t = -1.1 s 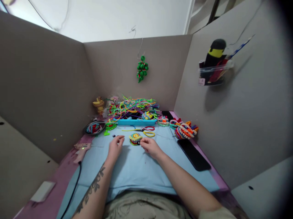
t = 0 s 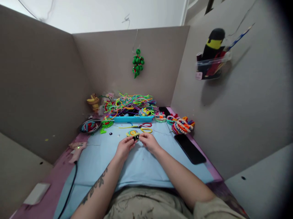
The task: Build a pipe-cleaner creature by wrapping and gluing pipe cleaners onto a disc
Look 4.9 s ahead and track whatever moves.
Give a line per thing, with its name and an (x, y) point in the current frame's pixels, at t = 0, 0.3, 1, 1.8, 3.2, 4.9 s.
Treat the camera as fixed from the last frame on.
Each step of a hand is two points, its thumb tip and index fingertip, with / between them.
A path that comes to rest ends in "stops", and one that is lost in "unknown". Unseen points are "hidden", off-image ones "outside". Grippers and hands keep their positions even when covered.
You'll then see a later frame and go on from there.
black plastic craft eye: (137, 137) (137, 139) (139, 138) (137, 136) (122, 146) (122, 146)
black plastic craft eye: (134, 138) (134, 140) (127, 139) (128, 137) (117, 141) hidden
left hand: (135, 140)/(134, 138) (133, 141)/(134, 138) (128, 139)/(127, 137) (128, 138)/(126, 136) (112, 132)/(113, 132) unknown
right hand: (139, 137)/(140, 139) (138, 139)/(140, 140) (141, 137)/(141, 138) (139, 136)/(138, 138) (132, 139)/(130, 140) (131, 112)/(126, 111)

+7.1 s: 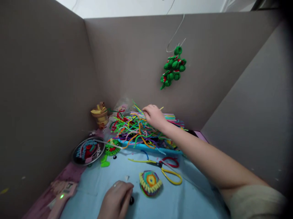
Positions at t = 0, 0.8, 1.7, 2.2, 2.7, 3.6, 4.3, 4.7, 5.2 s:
pink pipe cleaner: hidden hidden hidden hidden hidden hidden (109, 129) (117, 115) (176, 183)
tangled bunch of colorful pipe cleaners: (141, 130) (143, 125) (144, 118) (144, 116) (145, 125) (149, 130) (146, 126) (150, 130) (150, 130)
left hand: (131, 193)/(134, 189) (128, 192)/(132, 190) (130, 191)/(133, 190) (131, 193)/(134, 191) (133, 193)/(135, 190) (136, 150)/(133, 153) (87, 135)/(87, 136) (103, 166)/(102, 165) outside
right hand: (144, 114)/(142, 113) (155, 122)/(149, 121) (156, 112)/(154, 106) (157, 115)/(153, 109) (160, 118)/(158, 111) (156, 141)/(150, 138) (151, 136)/(149, 134) (153, 136)/(150, 135) outside

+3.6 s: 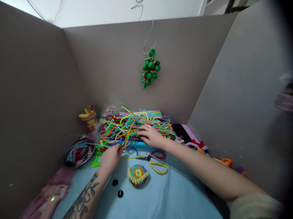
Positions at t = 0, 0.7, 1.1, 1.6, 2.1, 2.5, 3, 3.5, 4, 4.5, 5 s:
pink pipe cleaner: hidden (95, 130) (99, 117) (151, 170) outside outside outside outside outside outside outside
thin metal rod: hidden hidden hidden (187, 208) (179, 188) (176, 178) (172, 169) outside outside outside outside
left hand: (123, 148)/(122, 151) (72, 138)/(74, 139) (85, 163)/(86, 163) outside outside outside outside outside/(138, 216) outside outside outside/(140, 216)
right hand: (141, 137)/(136, 135) (140, 134)/(138, 132) (139, 133)/(137, 133) outside outside (167, 169)/(164, 165) (174, 170)/(168, 163) outside/(139, 210) outside outside (143, 215)/(136, 212)

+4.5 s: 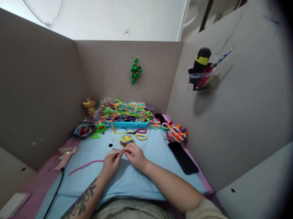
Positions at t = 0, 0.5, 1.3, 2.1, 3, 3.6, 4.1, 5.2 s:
thin metal rod: (122, 150) (124, 144) (123, 149) stops
left hand: (122, 153)/(124, 154) (124, 146)/(125, 150) (121, 152)/(124, 151) stops

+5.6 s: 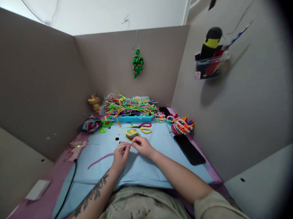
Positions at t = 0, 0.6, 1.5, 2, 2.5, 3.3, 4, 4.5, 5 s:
thin metal rod: (131, 144) (130, 144) (129, 150) (130, 142) stops
left hand: (130, 146)/(132, 147) (129, 145)/(131, 146) (127, 148)/(130, 150) (128, 144)/(130, 144) (129, 143)/(130, 144) (129, 144)/(129, 142) (130, 144)/(130, 143) (128, 143)/(129, 142) (129, 144)/(129, 141)
right hand: (132, 143)/(132, 146) (131, 144)/(131, 146) (132, 149)/(132, 153) (132, 141)/(131, 143) (131, 143)/(132, 144) (131, 144)/(129, 144) (132, 142)/(132, 144) (131, 145)/(130, 140) (132, 141)/(130, 142)

